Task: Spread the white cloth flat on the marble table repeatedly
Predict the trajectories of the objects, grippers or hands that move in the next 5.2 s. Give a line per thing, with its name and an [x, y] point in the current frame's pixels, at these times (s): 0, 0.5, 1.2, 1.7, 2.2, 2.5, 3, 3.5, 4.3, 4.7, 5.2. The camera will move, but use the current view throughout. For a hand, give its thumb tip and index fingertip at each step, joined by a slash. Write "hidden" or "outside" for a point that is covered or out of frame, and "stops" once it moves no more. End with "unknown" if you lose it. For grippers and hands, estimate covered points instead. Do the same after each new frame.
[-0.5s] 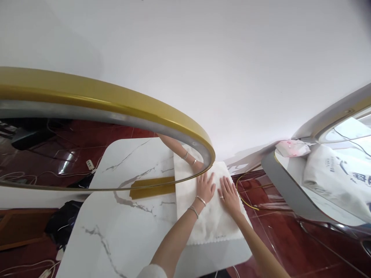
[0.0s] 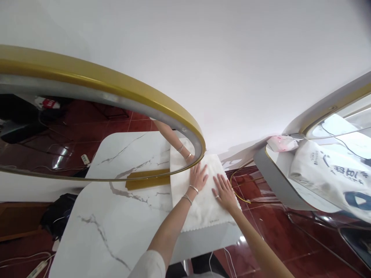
white cloth: [204, 195] [207, 221] [185, 224] [148, 229] [155, 233] [138, 234] [119, 219] [101, 227] [99, 225] [103, 243] [164, 231]
left hand: [208, 176]/[207, 166] [215, 243]/[212, 221] [172, 207]/[168, 194] [135, 213]/[133, 201] [160, 233]/[150, 218] [138, 221]/[132, 211] [121, 195]/[117, 185] [100, 202]/[96, 193] [92, 225]/[93, 212] [96, 241]/[95, 227] [153, 226]/[153, 212]
right hand: [214, 190]/[215, 177] [222, 224]/[222, 211] [194, 219]/[197, 204] [155, 221]/[161, 206] [164, 212]/[167, 198] [146, 210]/[144, 199] [126, 195]/[127, 183] [108, 210]/[108, 201] [106, 227]/[105, 210] [112, 241]/[108, 224] [172, 234]/[168, 218]

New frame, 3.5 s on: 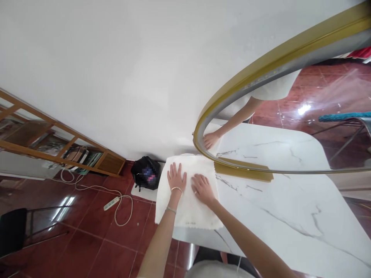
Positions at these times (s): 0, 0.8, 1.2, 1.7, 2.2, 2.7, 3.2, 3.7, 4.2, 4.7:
white cloth: [188, 192] [187, 189] [194, 205] [253, 221] [277, 231] [310, 270] outside outside outside outside
left hand: [185, 170]/[181, 161] [180, 187]/[181, 176] [185, 201]/[184, 189] [236, 211]/[236, 198] [244, 190]/[249, 188] [281, 222]/[285, 227] [312, 251]/[314, 255] unknown
right hand: [194, 180]/[192, 172] [193, 193]/[193, 179] [200, 207]/[199, 192] [261, 227]/[261, 210] [279, 237]/[286, 221] [300, 231]/[287, 229] unknown

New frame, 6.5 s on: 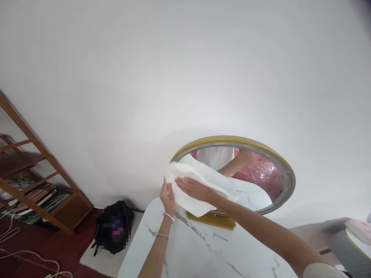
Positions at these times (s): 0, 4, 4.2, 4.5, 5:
white cloth: [200, 184] [258, 223] [249, 230] [247, 230] [256, 272]
left hand: [170, 183]/[167, 177] [252, 231]/[251, 234] unknown

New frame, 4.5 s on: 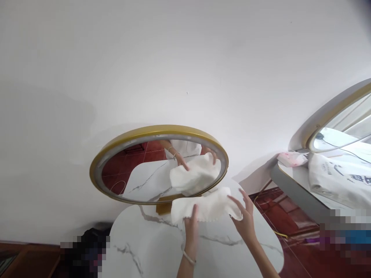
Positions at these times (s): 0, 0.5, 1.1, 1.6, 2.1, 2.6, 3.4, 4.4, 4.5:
white cloth: [206, 208] [204, 254] [184, 264] [187, 267] [183, 277] outside [207, 245] [225, 217] [225, 217]
left hand: [196, 205]/[198, 211] [167, 228]/[158, 222] [135, 270]/[141, 254] [142, 273]/[147, 269] outside outside [193, 231]/[191, 217] [206, 193]/[202, 188] [206, 195]/[202, 189]
right hand: [232, 210]/[232, 199] [235, 229]/[226, 219] [238, 235]/[233, 232] [230, 236]/[228, 236] [234, 239]/[233, 236] unknown

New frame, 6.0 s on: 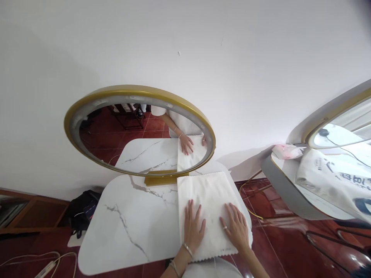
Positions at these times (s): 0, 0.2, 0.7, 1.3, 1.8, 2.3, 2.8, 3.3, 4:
white cloth: [211, 214] [210, 213] [188, 221] [135, 228] [151, 228] [135, 226] [127, 220] [127, 210] [130, 226]
left hand: [202, 219]/[202, 205] [203, 209]/[200, 195] [179, 216]/[178, 202] [127, 224]/[128, 211] [143, 221]/[143, 208] [129, 221]/[128, 209] [124, 199]/[124, 189] [123, 189]/[123, 180] [117, 238]/[113, 226]
right hand: [221, 218]/[226, 204] [220, 210]/[224, 196] [195, 217]/[201, 203] [145, 222]/[149, 207] [161, 221]/[159, 209] [146, 222]/[145, 209] [134, 204]/[134, 191] [132, 197]/[133, 185] [131, 246]/[124, 230]

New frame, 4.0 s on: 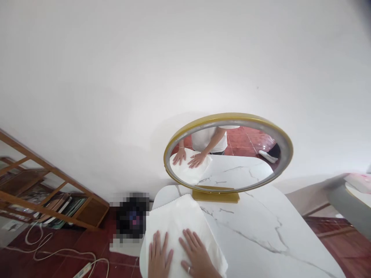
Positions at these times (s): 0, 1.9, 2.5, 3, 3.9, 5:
white cloth: [181, 238] [227, 244] [213, 260] [245, 259] [258, 143] [235, 142]
left hand: [168, 248]/[166, 234] [205, 219]/[209, 215] [201, 244]/[203, 247] [202, 233]/[203, 237] [249, 96]/[247, 97] [226, 118]/[224, 109]
right hand: [184, 262]/[179, 240] [238, 262]/[234, 249] [224, 253]/[217, 250] unknown

